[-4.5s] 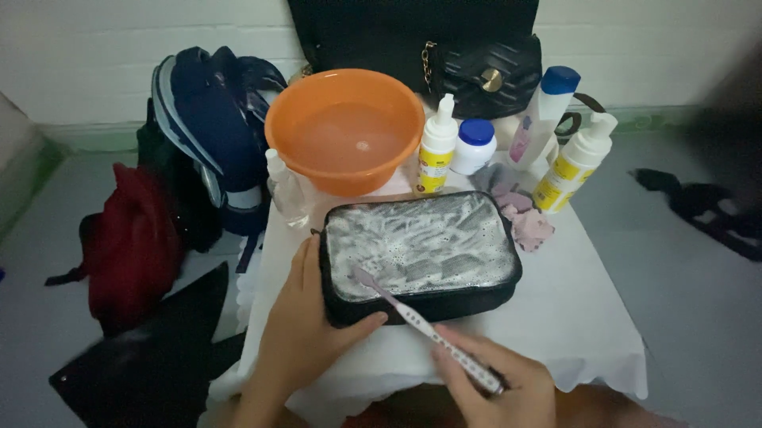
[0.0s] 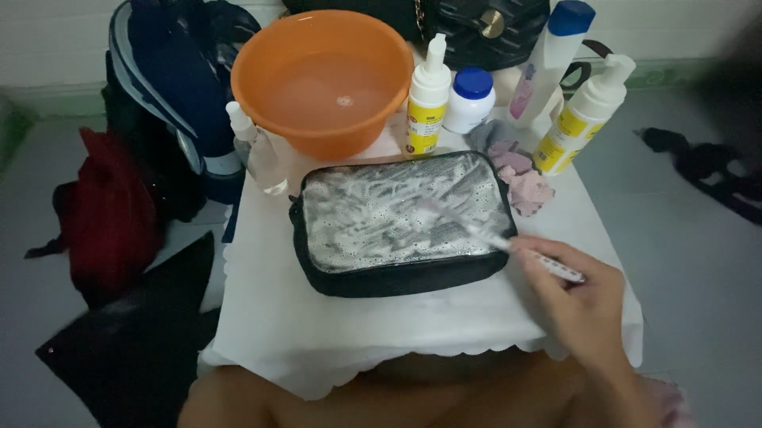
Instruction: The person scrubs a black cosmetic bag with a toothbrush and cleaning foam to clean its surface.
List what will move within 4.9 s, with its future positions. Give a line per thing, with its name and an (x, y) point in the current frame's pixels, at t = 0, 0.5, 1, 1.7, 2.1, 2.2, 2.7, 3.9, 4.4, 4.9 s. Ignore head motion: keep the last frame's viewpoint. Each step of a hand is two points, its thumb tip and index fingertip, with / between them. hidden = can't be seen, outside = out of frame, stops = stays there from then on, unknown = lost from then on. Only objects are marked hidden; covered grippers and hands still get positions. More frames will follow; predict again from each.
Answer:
pink and white toothbrush: (500, 241) (500, 239) (504, 243) (463, 278) (488, 278) (488, 304) (491, 287) (463, 299) (426, 290) (295, 240)
right hand: (529, 259)/(524, 239) (527, 258)/(523, 238) (533, 274)/(530, 250) (574, 237)/(552, 222) (514, 249)/(510, 220) (513, 248)/(509, 222) (516, 252)/(509, 228) (513, 251)/(508, 235) (519, 241)/(509, 226) (525, 195)/(527, 187)

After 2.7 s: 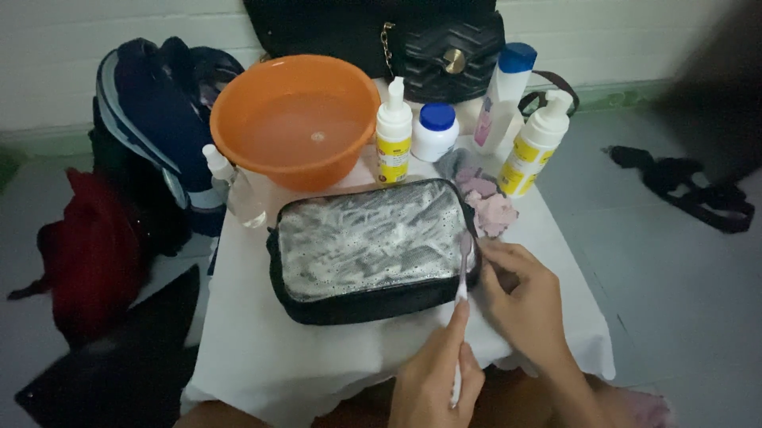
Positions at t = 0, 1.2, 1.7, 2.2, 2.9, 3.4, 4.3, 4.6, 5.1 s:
pink and white toothbrush: (461, 307) (438, 319) (406, 312) (275, 271) (280, 275) (350, 226) (422, 278) (365, 245) (238, 265)
small light pink cloth: (493, 214) (493, 214) (493, 214) (493, 206) (514, 241) (385, 258) (445, 302) (398, 277) (502, 265)
left hand: (467, 361)/(467, 309) (447, 377)/(446, 326) (405, 332)/(410, 346) (236, 284)/(267, 275) (247, 290)/(271, 280) (393, 301)/(361, 259) (420, 343)/(409, 320) (375, 320)/(368, 295) (247, 305)/(240, 285)
right hand: (485, 272)/(478, 250) (482, 271)/(477, 257) (487, 262)/(478, 248) (494, 218)/(496, 210) (531, 266)/(541, 268) (407, 281)/(409, 282) (401, 260)/(390, 207) (409, 304)/(384, 288) (509, 283)/(500, 259)

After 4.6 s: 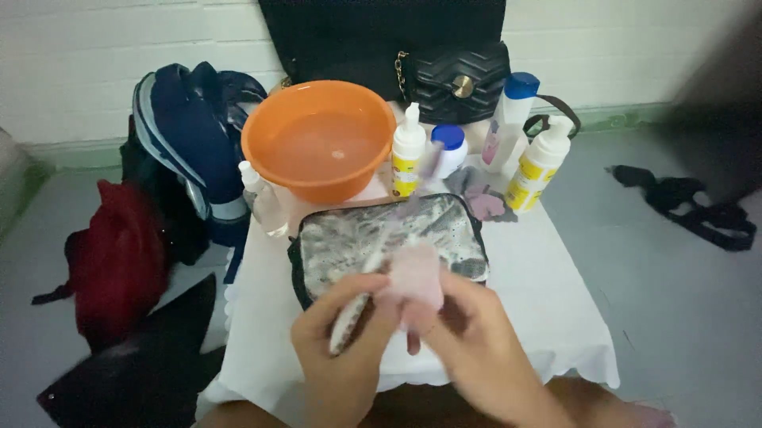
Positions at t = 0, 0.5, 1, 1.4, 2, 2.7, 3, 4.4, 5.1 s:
pink and white toothbrush: (383, 247) (266, 266) (272, 269) (269, 270) (275, 278) (283, 284) (336, 325) (442, 335) (440, 322)
small light pink cloth: (414, 276) (508, 271) (498, 276) (519, 290) (511, 288) (511, 270) (520, 232) (500, 233) (500, 233)
left hand: (392, 316)/(386, 292) (273, 302)/(267, 284) (283, 301)/(279, 285) (279, 304)/(277, 288) (266, 303)/(262, 283) (267, 305)/(265, 291) (338, 335)/(343, 323) (447, 346)/(454, 346) (447, 334)/(450, 331)
right hand: (424, 300)/(400, 287) (515, 287)/(506, 265) (500, 297)/(497, 268) (516, 308)/(509, 289) (505, 305)/(506, 276) (519, 278)/(506, 267) (513, 247)/(510, 248) (489, 253)/(489, 235) (486, 254)/(488, 234)

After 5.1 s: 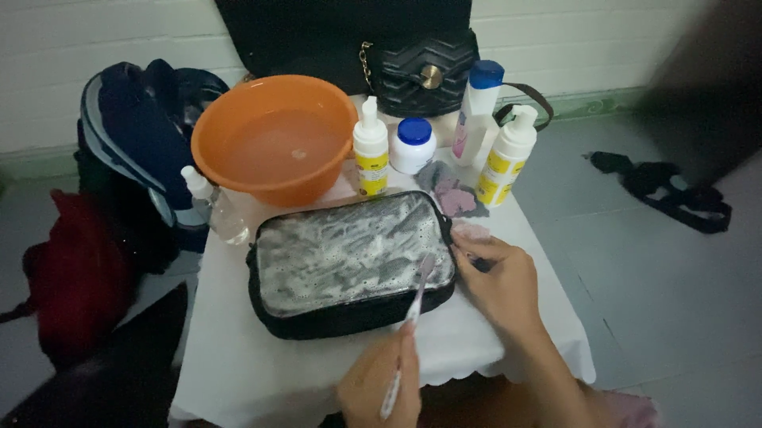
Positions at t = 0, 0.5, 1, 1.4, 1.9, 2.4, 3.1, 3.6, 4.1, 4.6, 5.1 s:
pink and white toothbrush: (408, 331) (385, 348) (252, 319) (208, 294) (255, 300) (257, 266) (301, 264) (317, 244) (353, 256) (244, 270) (196, 301)
left hand: (415, 344)/(419, 340) (402, 355)/(403, 345) (266, 346)/(269, 327) (210, 306)/(230, 300) (256, 289)/(266, 286) (273, 267)/(277, 278) (316, 256)/(318, 273) (333, 249)/(337, 260) (355, 248)/(355, 254) (265, 280)/(265, 286) (187, 299)/(209, 292)

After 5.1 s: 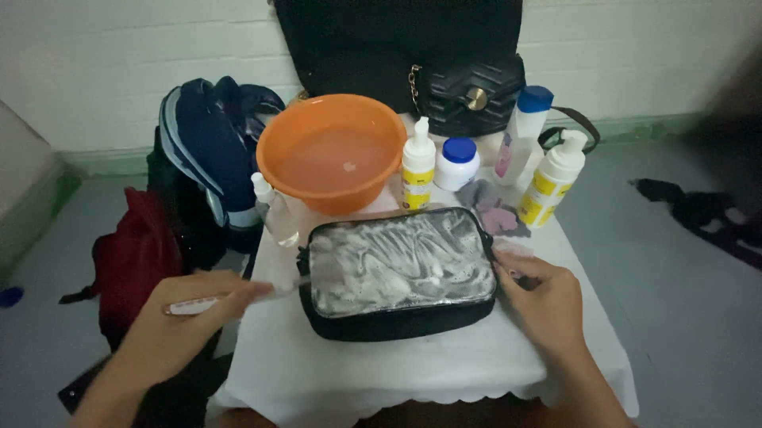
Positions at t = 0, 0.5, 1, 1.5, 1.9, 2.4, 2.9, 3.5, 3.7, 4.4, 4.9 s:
pink and white toothbrush: (252, 294) (251, 254) (274, 265) (267, 253) (247, 333) (341, 356) (414, 347) (419, 327) (452, 323) (352, 349) (281, 365)
left hand: (245, 291)/(263, 287) (256, 258)/(263, 268) (262, 263)/(279, 259) (267, 267)/(284, 255) (254, 350)/(269, 341) (334, 359)/(339, 397) (421, 366)/(416, 369) (426, 338)/(427, 348) (452, 344)/(455, 331) (351, 382)/(356, 368) (286, 363)/(292, 367)

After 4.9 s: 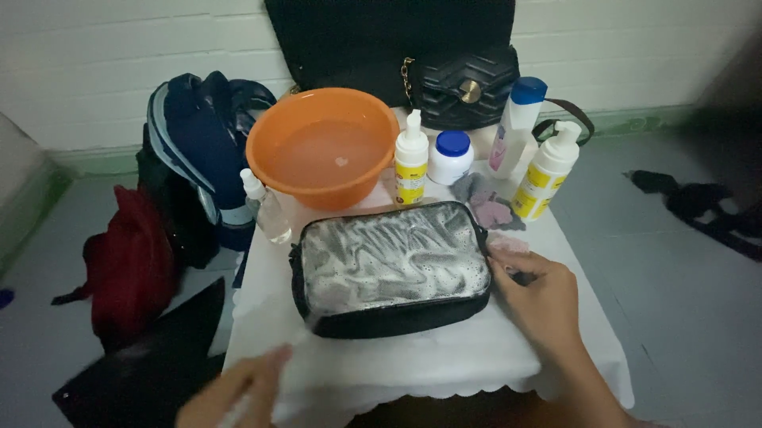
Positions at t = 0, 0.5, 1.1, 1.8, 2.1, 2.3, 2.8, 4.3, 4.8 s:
pink and white toothbrush: (276, 363) (348, 336) (315, 330) (261, 274) (271, 261) (269, 263) (284, 276) stops
left hand: (281, 361)/(287, 364) (368, 345)/(373, 331) (325, 339)/(331, 337) (244, 261)/(263, 272) (252, 253)/(274, 267) (254, 255)/(276, 268) (269, 263)/(288, 274) (256, 262)/(283, 280) (256, 264)/(280, 276)
right hand: (492, 267)/(496, 253) (490, 268)/(493, 250) (489, 268)/(492, 251) (491, 268)/(494, 251) (492, 264)/(490, 256) (490, 263)/(489, 254) (493, 237)/(490, 244) stops

